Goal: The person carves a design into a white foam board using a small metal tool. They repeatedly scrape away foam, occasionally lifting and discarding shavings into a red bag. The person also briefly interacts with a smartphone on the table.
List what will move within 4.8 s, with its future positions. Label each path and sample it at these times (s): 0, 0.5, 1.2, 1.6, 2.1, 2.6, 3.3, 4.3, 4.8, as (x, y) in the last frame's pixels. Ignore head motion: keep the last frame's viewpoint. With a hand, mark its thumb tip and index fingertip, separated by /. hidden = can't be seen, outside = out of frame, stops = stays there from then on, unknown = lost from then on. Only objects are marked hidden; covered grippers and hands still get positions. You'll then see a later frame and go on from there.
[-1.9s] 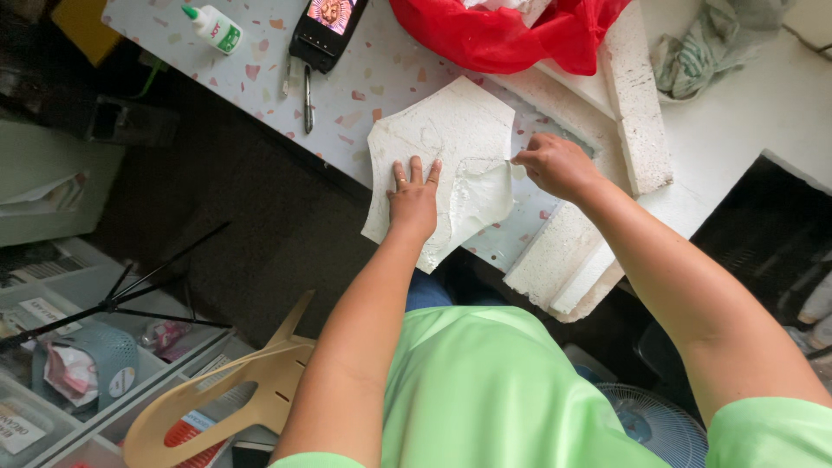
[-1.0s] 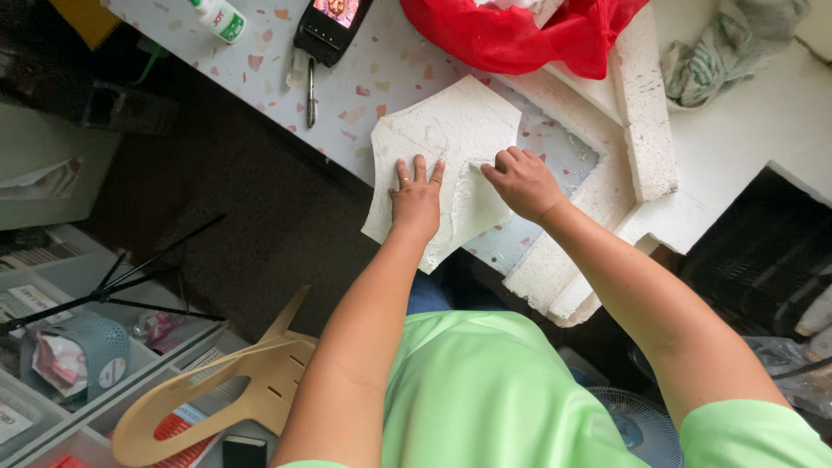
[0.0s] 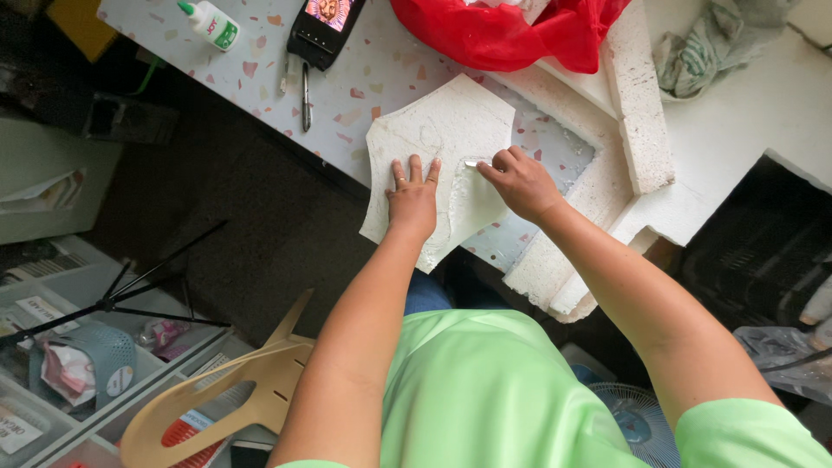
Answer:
small metal blade: (472, 164) (515, 147) (504, 151) (482, 167) (476, 166) (473, 166) (477, 166) (497, 167) (502, 166)
right hand: (497, 172)/(485, 170) (527, 162)/(524, 156) (520, 159)/(520, 153) (505, 174)/(503, 172) (494, 174)/(490, 174) (491, 172)/(493, 177) (494, 171)/(502, 178) (506, 175)/(514, 178) (508, 171)/(517, 175)

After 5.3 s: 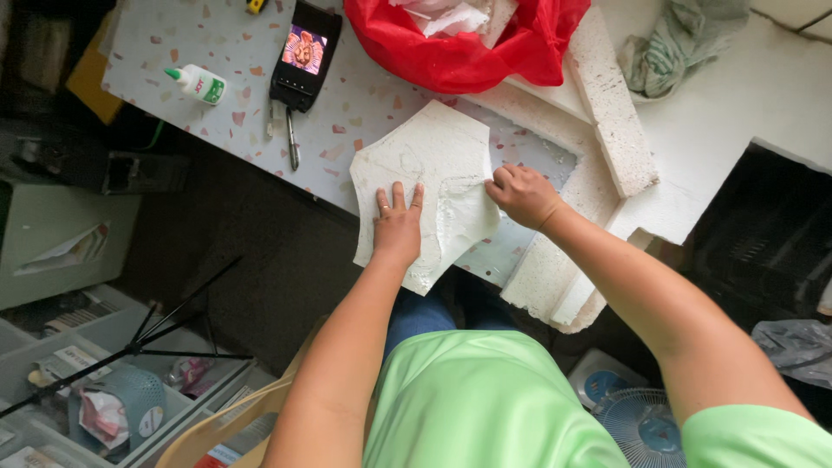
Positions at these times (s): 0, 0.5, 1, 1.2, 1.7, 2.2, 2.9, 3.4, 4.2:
small metal blade: (482, 183) (481, 176) (461, 176) (453, 178) (469, 176) (461, 181) (451, 189) stops
right hand: (493, 185)/(499, 189) (502, 177)/(497, 175) (478, 171)/(475, 172) (477, 178)/(464, 177) (497, 178)/(482, 178) (517, 184)/(517, 184) (471, 190)/(469, 192) (471, 194)/(466, 195) (462, 192)/(472, 199)

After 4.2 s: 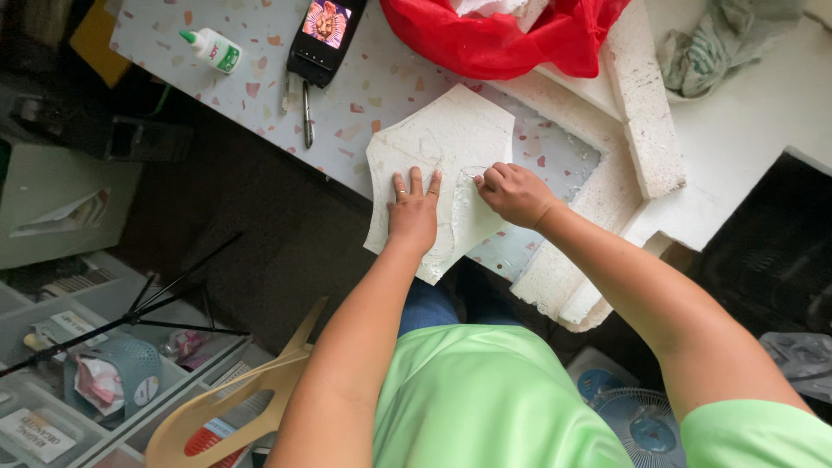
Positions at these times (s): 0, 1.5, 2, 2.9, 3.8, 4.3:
white carved foam board: (442, 178) (441, 178) (442, 178) (443, 185) (438, 185) (435, 194)
small metal blade: (473, 181) (506, 172) (520, 170) (530, 180) (516, 180) hidden
long white foam strip: hidden (484, 171) (484, 171) (471, 101) outside outside
left hand: (420, 218)/(435, 177) (418, 217)/(434, 178) (458, 202)/(439, 179) (471, 123)/(466, 120) (378, 201)/(346, 199) (418, 247)/(408, 246)
right hand: (481, 182)/(491, 190) (525, 178)/(525, 180) (532, 171)/(535, 177) (542, 194)/(540, 186) (523, 194)/(520, 188) (510, 151)/(508, 146)

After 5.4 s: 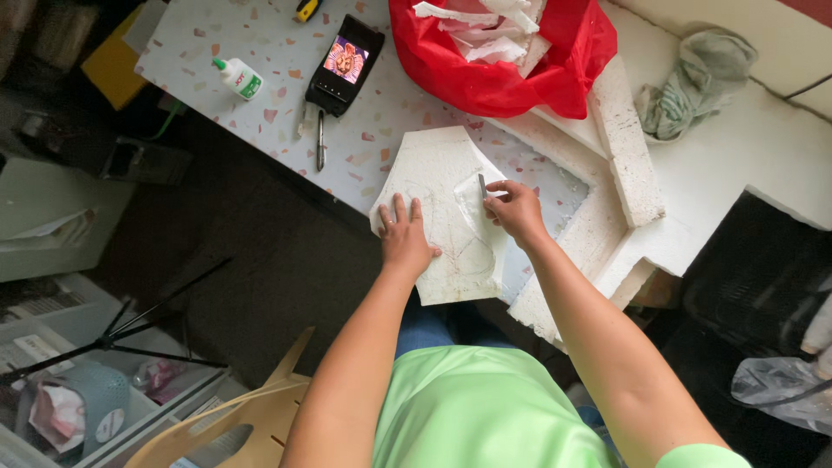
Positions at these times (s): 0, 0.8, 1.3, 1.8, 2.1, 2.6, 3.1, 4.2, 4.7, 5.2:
small metal blade: (482, 186) (485, 180) (481, 187) (480, 184) (480, 183) (472, 198) (471, 197) (467, 202) stops
right hand: (486, 201)/(489, 190) (491, 196)/(491, 182) (487, 204)/(486, 191) (486, 201)/(484, 188) (488, 200)/(486, 188) (476, 211)/(474, 200) (479, 209)/(475, 199) (472, 212)/(469, 203) stops

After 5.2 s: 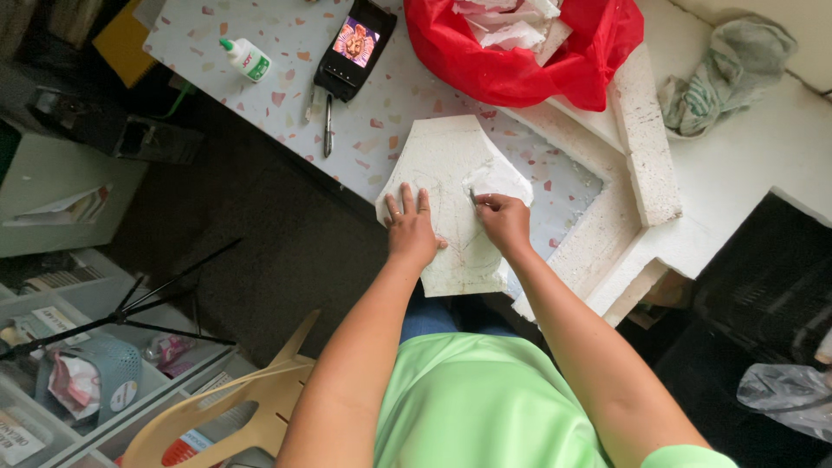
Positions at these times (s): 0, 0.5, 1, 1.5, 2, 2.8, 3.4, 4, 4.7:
small metal blade: (472, 196) (473, 197) (474, 197) (474, 198) (486, 210) (486, 199) stops
small white foam shaving: hidden hidden hidden (466, 187) (471, 193) (476, 177) (476, 181) (457, 136) (493, 29)
right hand: (479, 209)/(475, 199) (481, 207)/(477, 198) (484, 204)/(478, 198) (478, 202)/(476, 194) (488, 211)/(489, 202) stops

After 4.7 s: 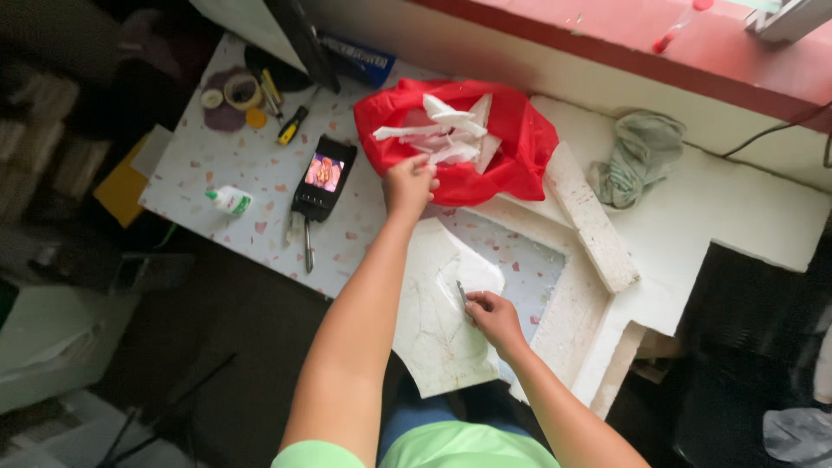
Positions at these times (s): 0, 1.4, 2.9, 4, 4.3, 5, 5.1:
small metal blade: (462, 292) (449, 280) (451, 288) (466, 302) (470, 303) (448, 282) (447, 284)
left hand: (432, 170)/(426, 157) (435, 339)/(409, 291) stops
right hand: (469, 306)/(468, 298) (462, 290)/(456, 287) (461, 293)/(457, 291) (480, 301)/(474, 301) (487, 305)/(480, 304) (457, 298)/(452, 288) (454, 301)/(449, 292)

